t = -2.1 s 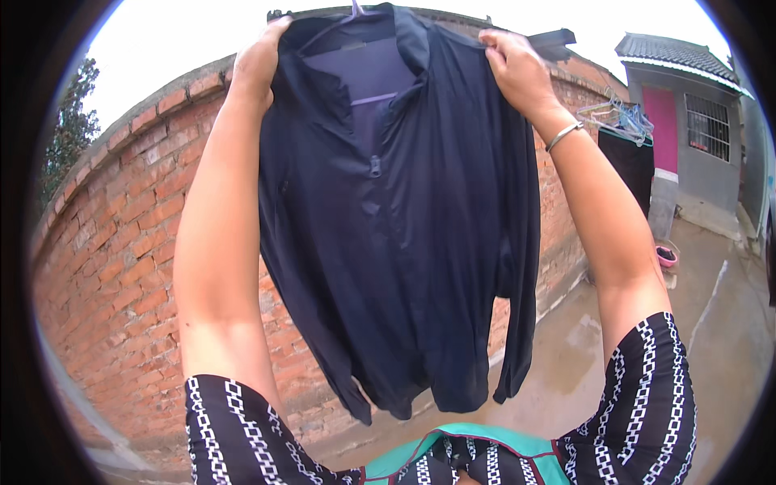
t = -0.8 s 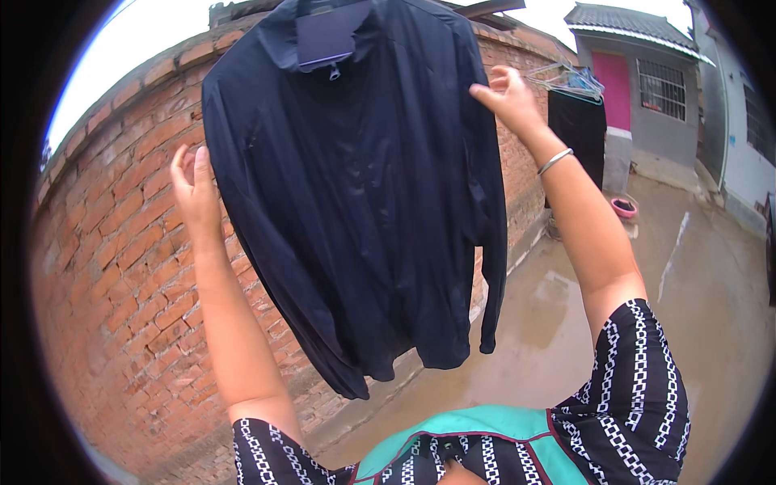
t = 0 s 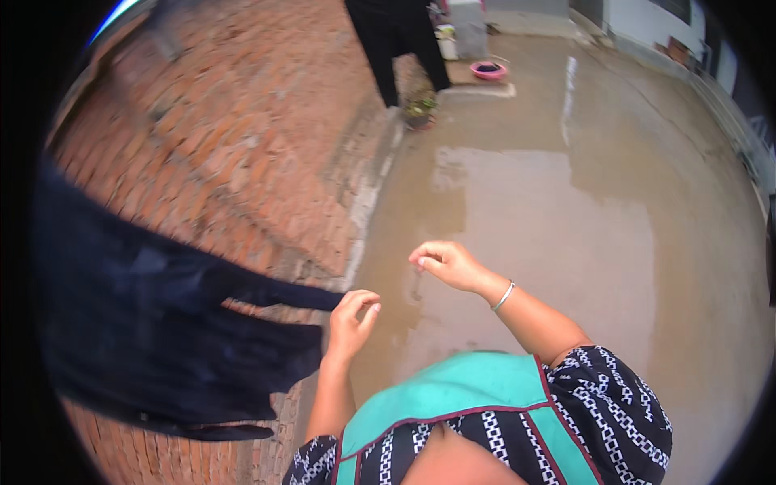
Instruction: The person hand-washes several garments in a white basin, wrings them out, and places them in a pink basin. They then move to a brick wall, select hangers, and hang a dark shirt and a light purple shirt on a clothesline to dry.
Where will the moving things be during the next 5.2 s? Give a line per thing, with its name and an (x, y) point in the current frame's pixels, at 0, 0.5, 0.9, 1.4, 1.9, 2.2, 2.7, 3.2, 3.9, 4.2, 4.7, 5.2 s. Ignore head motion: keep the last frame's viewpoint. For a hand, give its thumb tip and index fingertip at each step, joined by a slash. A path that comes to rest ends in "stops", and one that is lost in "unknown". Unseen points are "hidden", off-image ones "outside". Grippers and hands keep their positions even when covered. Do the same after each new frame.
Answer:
light purple shirt: hidden hidden hidden hidden (490, 74) (490, 74) (490, 74) (490, 74) (480, 64) (480, 38) (481, 24) (473, 12)
left hand: (373, 307)/(372, 301) (453, 184)/(452, 184) (492, 106)/(492, 106) (475, 75)/(474, 76) (487, 46)/(487, 48) (479, 48)/(479, 50) (481, 61)/(481, 63) (486, 74)/(486, 78) (484, 69)/(487, 73) (480, 52)/(489, 57) (470, 26)/(469, 27) (464, 5)/(461, 5)
right hand: (420, 262)/(412, 262) (541, 181)/(536, 182) (566, 114)/(564, 116) (533, 61)/(532, 63) (520, 46)/(520, 47) (502, 40)/(501, 42) (491, 58)/(491, 59) (489, 75)/(489, 77) (486, 64)/(485, 65) (487, 37)/(484, 40) (493, 25)/(490, 26) (484, 27)/(482, 28)

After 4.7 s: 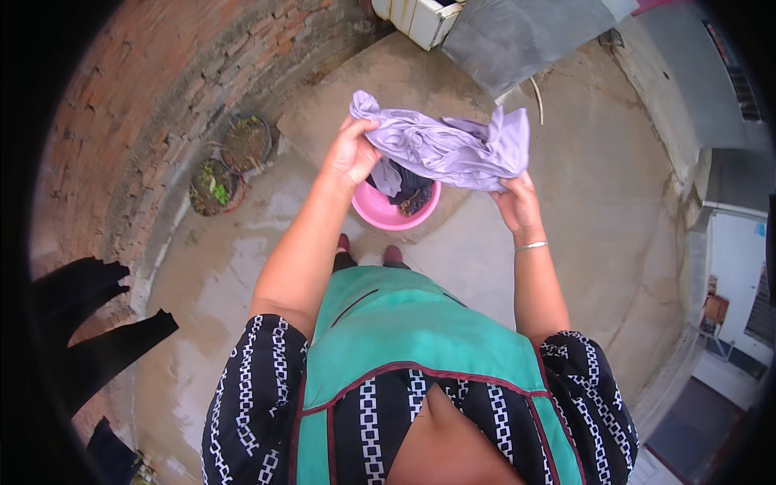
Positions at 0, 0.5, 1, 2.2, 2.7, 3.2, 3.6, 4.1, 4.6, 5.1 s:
light purple shirt: (443, 148) (416, 97) (223, 158) (125, 379) (176, 138) (198, 299) (203, 328) (247, 355) (225, 313) (241, 312)
left hand: (374, 120)/(378, 110) (368, 15)/outside (83, 216)/(102, 116) (191, 320)/(162, 288) (186, 244)/(190, 230) (183, 267)/(159, 228) (225, 328)/(252, 318) (235, 323)/(248, 300) (223, 318)/(225, 299) (232, 324)/(234, 304)
right hand: (503, 178)/(500, 153) (459, 149)/(461, 132) (339, 138)/(341, 128) unknown

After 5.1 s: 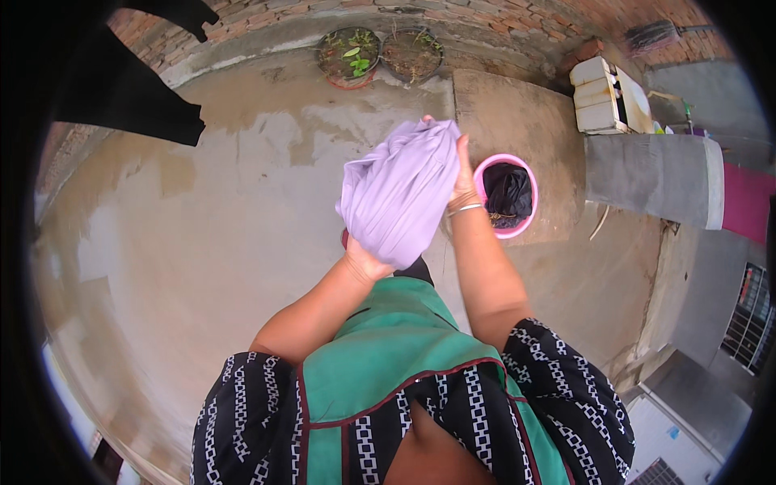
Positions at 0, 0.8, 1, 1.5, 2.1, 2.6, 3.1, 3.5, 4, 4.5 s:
light purple shirt: (400, 192) (431, 173) (407, 180) (421, 176) (496, 135) (412, 96) (373, 84) (429, 102) (323, 104) (171, 245)
left hand: (376, 194)/(409, 178) (399, 169)/(412, 148) (387, 157)/(388, 162) (371, 154)/(412, 141) (537, 242)/(570, 220) (516, 161)/(523, 152) (457, 136)/(492, 130) (406, 167)/(412, 141) (221, 66)/(237, 56) (81, 233)/(88, 214)
right hand: (464, 133)/(425, 124) (439, 140)/(436, 121) (420, 166)/(405, 148) (442, 201)/(445, 192) (461, 84)/(453, 93) (366, 73)/(373, 58) (337, 54)/(339, 50) (433, 39)/(418, 40) (441, 56)/(420, 40) (141, 196)/(140, 172)

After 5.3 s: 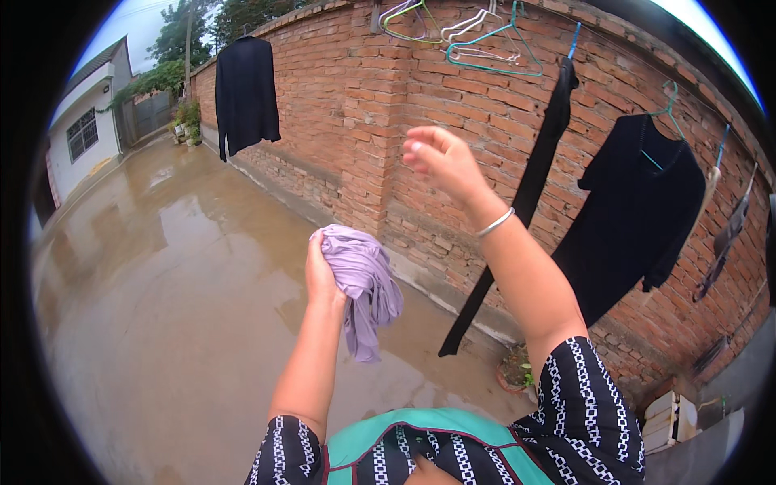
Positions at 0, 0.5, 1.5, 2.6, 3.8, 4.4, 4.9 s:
light purple shirt: (361, 279) (365, 180) (367, 187) (353, 215) (243, 218) (241, 200) (244, 227)
white hanger: (473, 27) (473, 27) (460, 43) (409, 183) (294, 162) (244, 188) (269, 206)
left hand: (319, 231)/(339, 228) (336, 141)/(356, 142) (354, 152)/(369, 155) (295, 214)/(304, 219) (240, 197)/(240, 202) (223, 233)/(233, 249) (206, 221)/(209, 216)
right hand: (414, 148)/(409, 139) (401, 72)/(406, 61) (469, 55)/(478, 37) (406, 155)/(406, 164) (279, 161)/(282, 161) (237, 182)/(239, 186) (259, 209)/(261, 212)

